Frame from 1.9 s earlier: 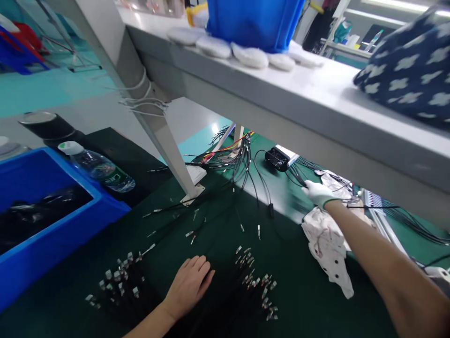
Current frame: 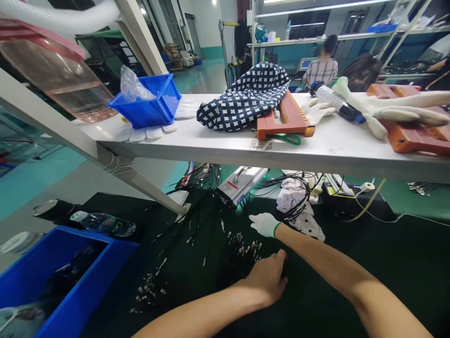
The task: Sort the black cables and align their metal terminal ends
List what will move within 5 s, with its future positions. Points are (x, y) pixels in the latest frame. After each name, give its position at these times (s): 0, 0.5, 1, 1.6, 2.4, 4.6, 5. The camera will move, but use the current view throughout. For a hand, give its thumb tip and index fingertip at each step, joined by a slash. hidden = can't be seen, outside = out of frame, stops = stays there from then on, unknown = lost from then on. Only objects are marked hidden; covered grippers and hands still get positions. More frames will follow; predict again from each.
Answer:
large black cable bundle: (218, 280) (218, 280) (204, 324) outside outside outside outside
silver box with handle: (240, 184) (240, 184) (240, 184) (240, 184) (240, 184) (240, 200) (240, 218)
left hand: (283, 283)/(286, 264) (311, 328)/(323, 296) outside/(204, 298) outside outside (230, 197)/(230, 208) (231, 222)/(231, 234)
right hand: (252, 225)/(251, 219) (272, 260)/(266, 242) (309, 309)/(304, 306) outside outside (268, 252)/(265, 241) (279, 273)/(272, 265)

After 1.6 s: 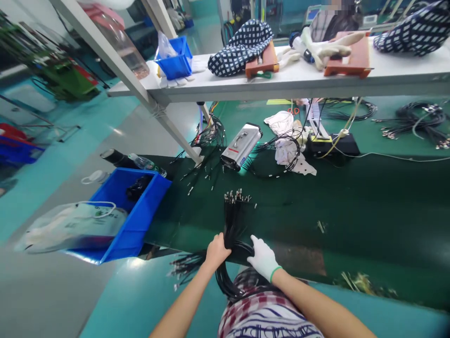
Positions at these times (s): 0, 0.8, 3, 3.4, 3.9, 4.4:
large black cable bundle: (231, 249) (325, 248) (382, 245) stops
silver box with handle: (242, 146) (242, 146) (241, 146) (241, 156) (242, 165) (242, 165)
left hand: (225, 249)/(225, 241) (359, 262)/(355, 248) (234, 144)/(234, 154) (235, 158)/(236, 169) (220, 178)/(223, 186) (247, 211)/(247, 215)
right hand: (250, 260)/(251, 240) (401, 286)/(392, 271) (262, 180)/(260, 175) (269, 190)/(265, 188) (270, 221)/(267, 213) (308, 204)/(304, 206)

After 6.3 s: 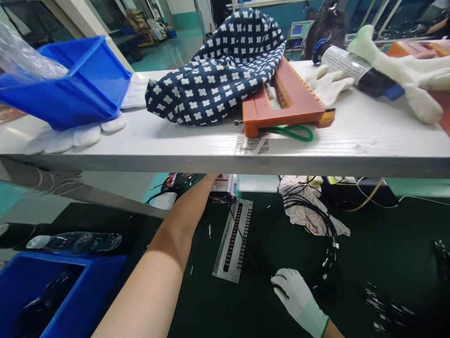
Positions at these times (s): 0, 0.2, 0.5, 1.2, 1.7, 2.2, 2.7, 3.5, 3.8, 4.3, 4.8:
small black cable bundle: (316, 239) (316, 239) (316, 239) (311, 235) (312, 245) (304, 260) (295, 275) (301, 288) (292, 287) stops
hinged metal comb fixture: (233, 239) (233, 239) (233, 239) (234, 239) (228, 259) (217, 292) (215, 313) outside (201, 326) (209, 313) (211, 302)
right hand: (279, 285)/(272, 284) (279, 285)/(273, 283) (278, 282)/(272, 280) (310, 203)/(310, 201) (314, 189)/(312, 187) unknown

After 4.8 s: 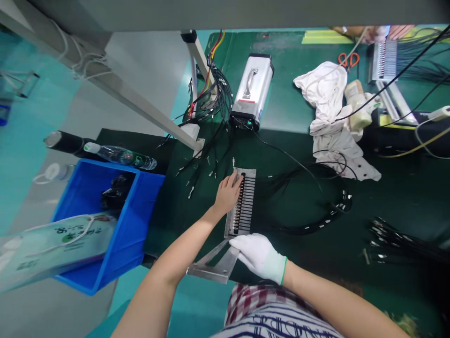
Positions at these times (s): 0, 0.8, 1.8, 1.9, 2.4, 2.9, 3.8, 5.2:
small black cable bundle: (313, 207) (313, 207) (314, 214) (314, 212) (312, 216) (320, 212) stops
hinged metal comb fixture: (238, 212) (240, 211) (241, 229) (241, 229) (239, 236) (240, 238) (242, 238) (244, 240)
left hand: (238, 188)/(243, 177) (178, 242)/(207, 228) (201, 278)/(204, 298) (202, 277)/(205, 296) (203, 275)/(207, 293) (205, 281)/(208, 298) (207, 279)/(209, 297) (212, 281)/(213, 299)
right hand: (236, 255)/(230, 246) (234, 252)/(231, 243) (286, 188)/(289, 185) (290, 188)/(294, 187) (297, 192)/(301, 191) (300, 187)/(300, 183) (300, 183)/(298, 177) (283, 241)/(286, 234)

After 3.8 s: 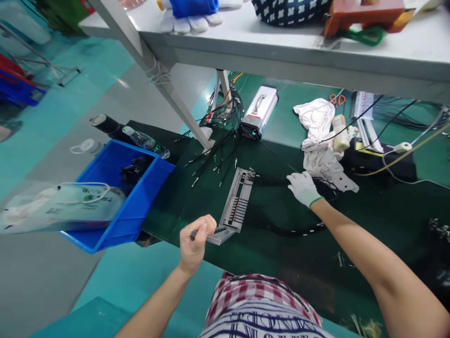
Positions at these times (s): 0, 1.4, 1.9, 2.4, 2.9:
small black cable bundle: (302, 208) (302, 210) (306, 208) (307, 201) (312, 245)
left hand: (206, 223)/(204, 241) (210, 225)/(207, 243) (214, 217)/(211, 235) (223, 196)/(222, 214) (221, 180)/(220, 192)
right hand: (287, 184)/(287, 180) (267, 229)/(271, 226) (284, 223)/(288, 219) (262, 198)/(271, 175) (279, 253)/(281, 240)

